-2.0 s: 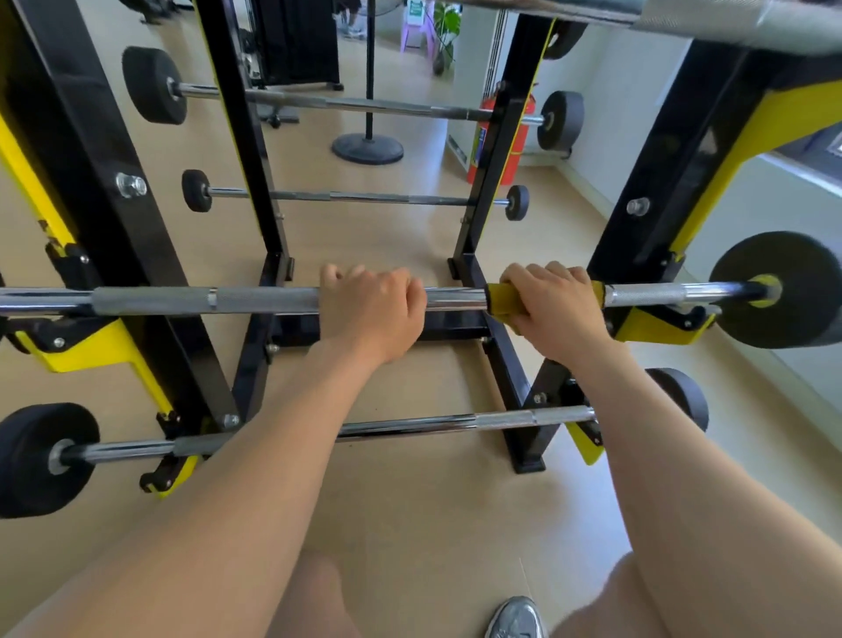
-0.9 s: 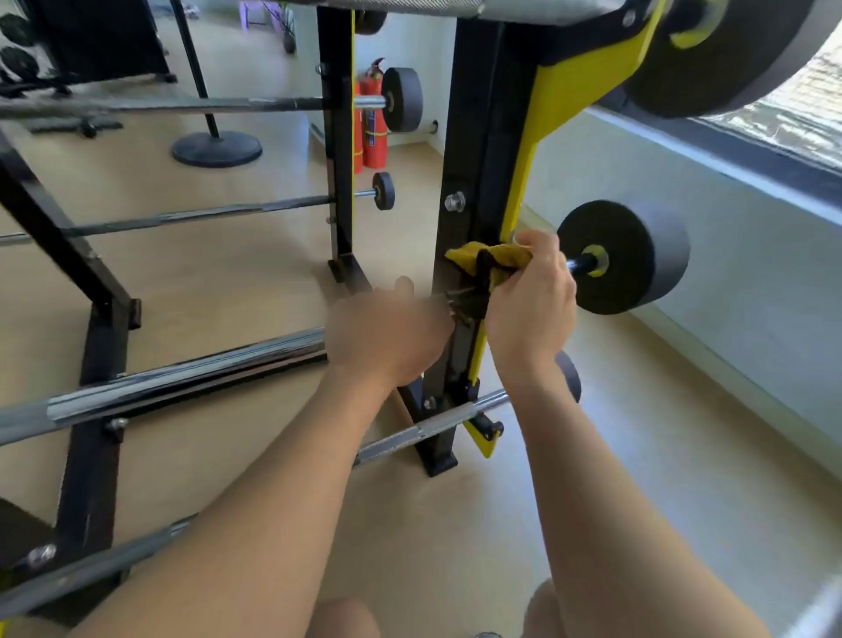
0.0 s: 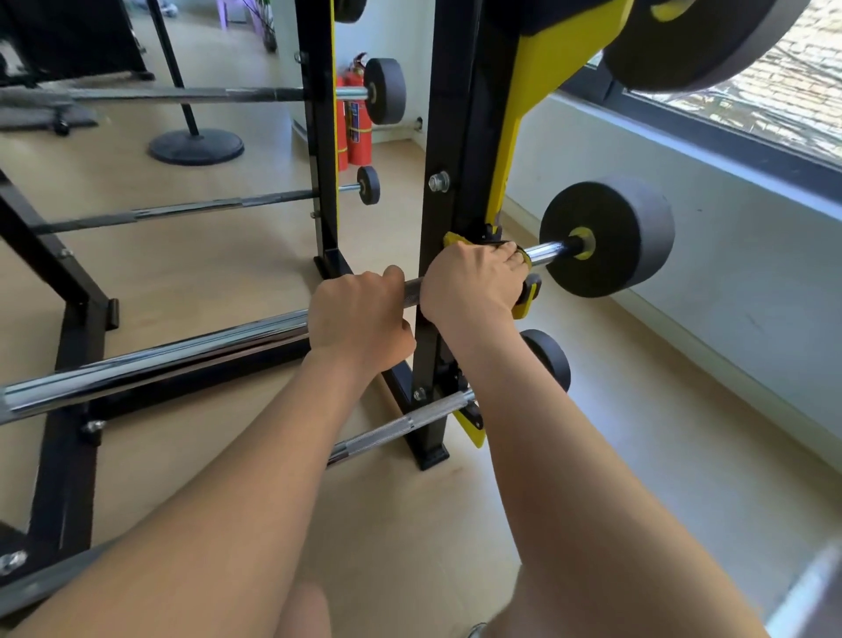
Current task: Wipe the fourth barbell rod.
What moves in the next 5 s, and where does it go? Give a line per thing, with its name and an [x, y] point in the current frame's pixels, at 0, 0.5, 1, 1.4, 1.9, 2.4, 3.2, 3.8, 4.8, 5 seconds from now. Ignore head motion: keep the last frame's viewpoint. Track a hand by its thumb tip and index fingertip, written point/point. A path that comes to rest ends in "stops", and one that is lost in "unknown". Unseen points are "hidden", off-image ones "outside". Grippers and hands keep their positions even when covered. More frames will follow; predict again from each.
yellow cleaning cloth: [484, 250] [486, 281] [502, 271] [527, 256] [449, 258] [351, 314] [408, 291] [397, 320] [462, 277] [481, 265]
left hand: [397, 308]/[386, 290] [396, 305]/[386, 292] [404, 308]/[390, 291] [402, 309]/[390, 289] [389, 332]/[378, 290] [299, 331]/[285, 324] [310, 335]/[294, 328] [305, 330]/[294, 322] [292, 328]/[290, 331] [297, 328]/[290, 330]
right hand: [457, 281]/[494, 239] [497, 264]/[507, 254] [520, 244]/[516, 247] [537, 240]/[523, 247] [418, 313]/[427, 281] [374, 341]/[344, 277] [427, 312]/[423, 263] [385, 305]/[391, 276] [411, 321]/[465, 272] [428, 271]/[493, 265]

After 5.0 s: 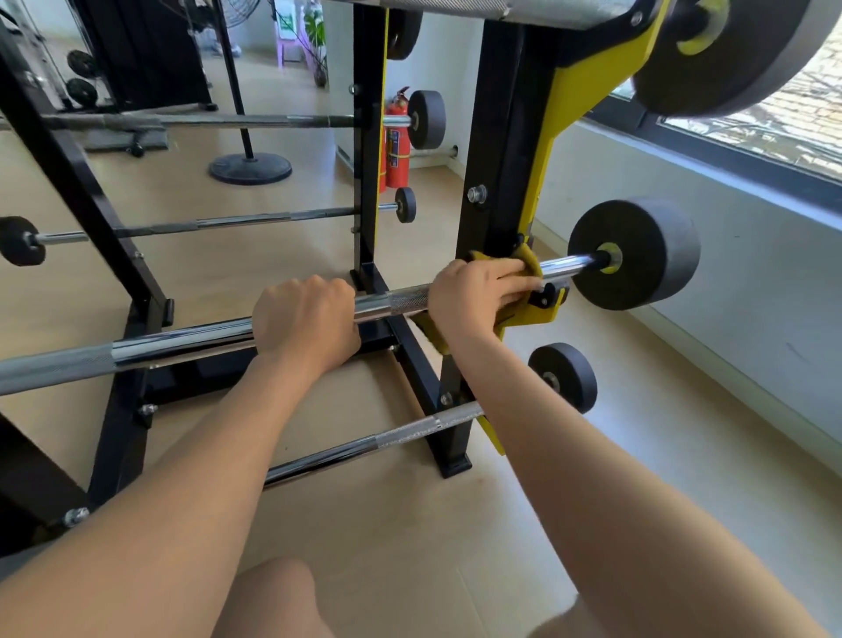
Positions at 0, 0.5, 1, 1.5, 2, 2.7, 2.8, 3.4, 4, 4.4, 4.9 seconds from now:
yellow cleaning cloth: [513, 270] [500, 287] [386, 342] [364, 303] [10, 403] outside outside outside outside outside outside
left hand: [344, 317]/[338, 318] [340, 316]/[339, 313] [362, 268]/[358, 309] [264, 275]/[271, 256] outside outside outside outside outside outside outside
right hand: [464, 273]/[524, 271] [440, 262]/[479, 246] [398, 281]/[399, 270] [286, 337]/[293, 315] outside outside outside outside outside outside outside

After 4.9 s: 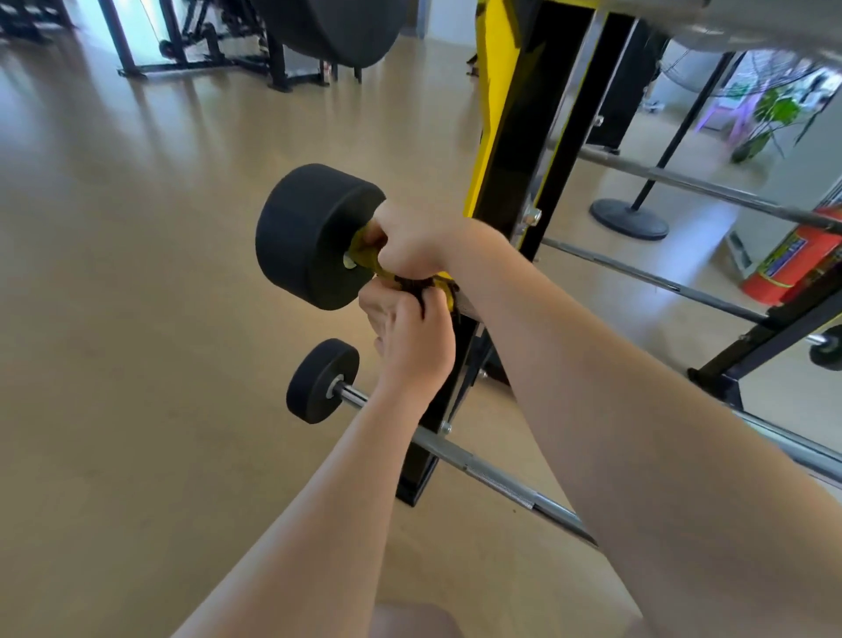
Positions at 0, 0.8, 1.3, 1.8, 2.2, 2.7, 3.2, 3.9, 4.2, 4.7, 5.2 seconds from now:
yellow cleaning cloth: [388, 260] [501, 320] [498, 276] [508, 295] [511, 324] [531, 331] [540, 337] [546, 358] [547, 366] [510, 345] [575, 335]
left hand: [438, 297]/[405, 278] [435, 292]/[437, 261] [452, 284]/[460, 269] [451, 290]/[458, 272] [454, 290]/[462, 275] [454, 291]/[466, 276] [449, 293]/[464, 276] [454, 295]/[468, 279] [451, 293]/[465, 278] [464, 291]/[469, 279] [458, 297]/[470, 279]
right hand: [381, 254]/[371, 242] [522, 318]/[512, 302] [489, 283]/[505, 321] [505, 303]/[527, 324] [531, 339]/[542, 312] [558, 349]/[567, 334] [561, 351]/[584, 341] [559, 391]/[539, 322] [596, 346]/[623, 363] [513, 315]/[540, 342] [589, 344]/[597, 360]

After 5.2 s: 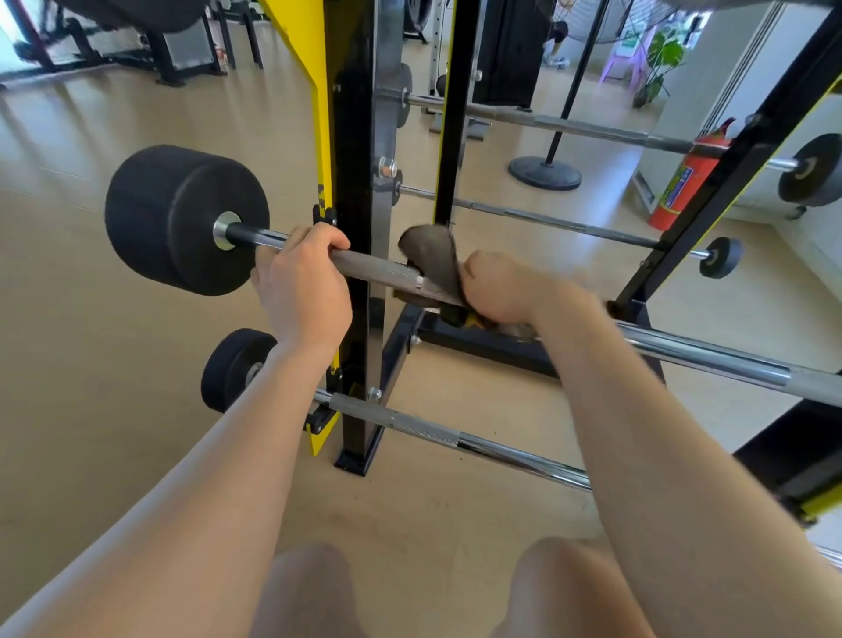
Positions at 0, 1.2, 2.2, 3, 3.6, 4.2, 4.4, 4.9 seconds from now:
yellow cleaning cloth: [445, 274] [379, 257] [709, 368] outside outside outside [838, 396] [820, 370]
left hand: [329, 257]/[339, 237] [294, 239]/[294, 222] [686, 294]/[678, 315] [726, 389]/[717, 361] [724, 378]/[715, 360] [730, 388]/[728, 363] [717, 382]/[721, 362] [708, 378]/[724, 366]
right hand: [458, 280]/[468, 294] [359, 280]/[359, 255] [722, 385]/[702, 338] outside [767, 331]/[778, 393] [814, 383]/outside [788, 361]/[807, 390] outside/[840, 375]

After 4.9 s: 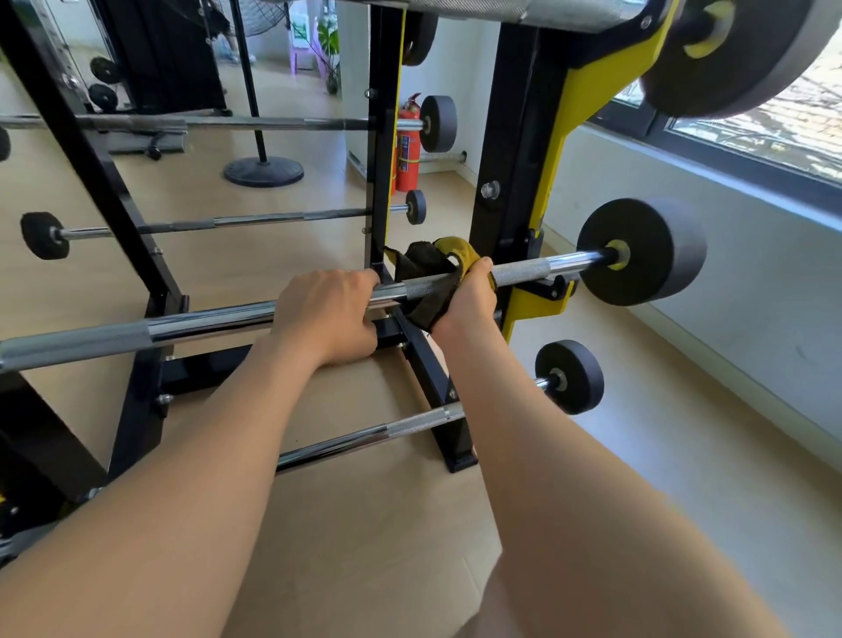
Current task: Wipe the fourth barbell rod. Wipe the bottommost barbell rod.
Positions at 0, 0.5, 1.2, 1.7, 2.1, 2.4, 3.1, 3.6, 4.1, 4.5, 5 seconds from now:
yellow cleaning cloth: [437, 274] [460, 295] [522, 253] [390, 374] [394, 392] [363, 405] [323, 467] [329, 477] [338, 462] [280, 466] [304, 468]
left hand: [362, 315]/[371, 301] [384, 284]/[367, 303] [385, 289]/[369, 299] [400, 269]/[387, 280] [376, 376]/[368, 364] [363, 387]/[362, 392] [315, 428]/[317, 437] [293, 446]/[295, 454] [268, 436]/[267, 426] [198, 451]/[204, 432] [156, 453]/[172, 437]
right hand: [469, 248]/[453, 271] [483, 287]/[489, 285] [491, 263]/[514, 262] [393, 353]/[392, 330] [392, 373]/[385, 359] [352, 375]/[358, 382] [336, 403]/[344, 424] [350, 414]/[351, 387] [338, 465]/[346, 443] [260, 488]/[250, 460] [285, 460]/[305, 452]

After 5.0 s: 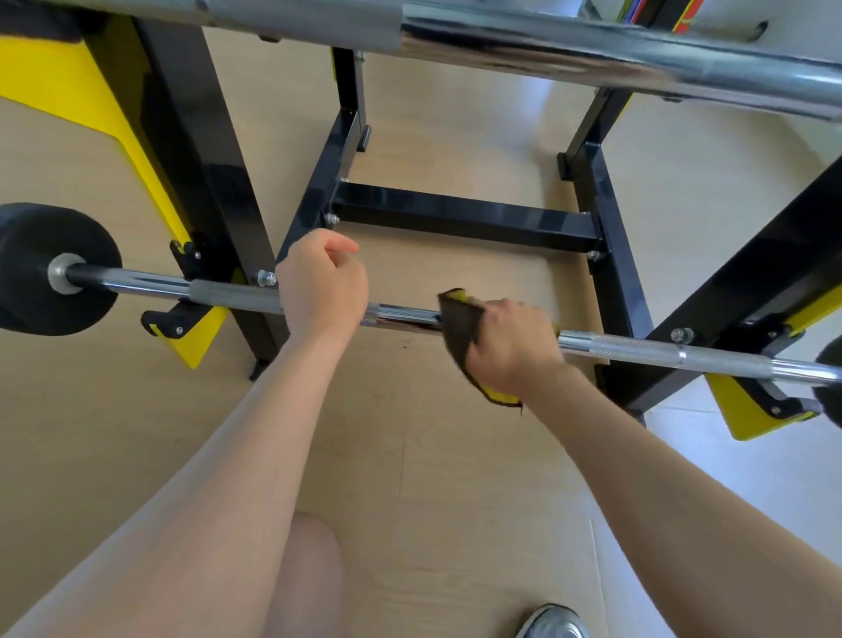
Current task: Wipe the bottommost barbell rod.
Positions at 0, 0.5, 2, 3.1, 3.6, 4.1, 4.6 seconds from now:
yellow cleaning cloth: [474, 342] [447, 357] outside [687, 347] [603, 377] [667, 369] [582, 369]
left hand: [333, 251]/[350, 242] [417, 261]/[433, 264] [693, 356]/[677, 361] [556, 367]/[562, 344] [557, 331]/[547, 344] [557, 367]/[541, 351] [559, 328]/[544, 330]
right hand: [457, 322]/[479, 324] [432, 332]/[433, 313] [773, 372]/[815, 360] [649, 372]/[662, 353] [630, 358]/[618, 324] [711, 345]/[701, 331] [591, 370]/[602, 318]

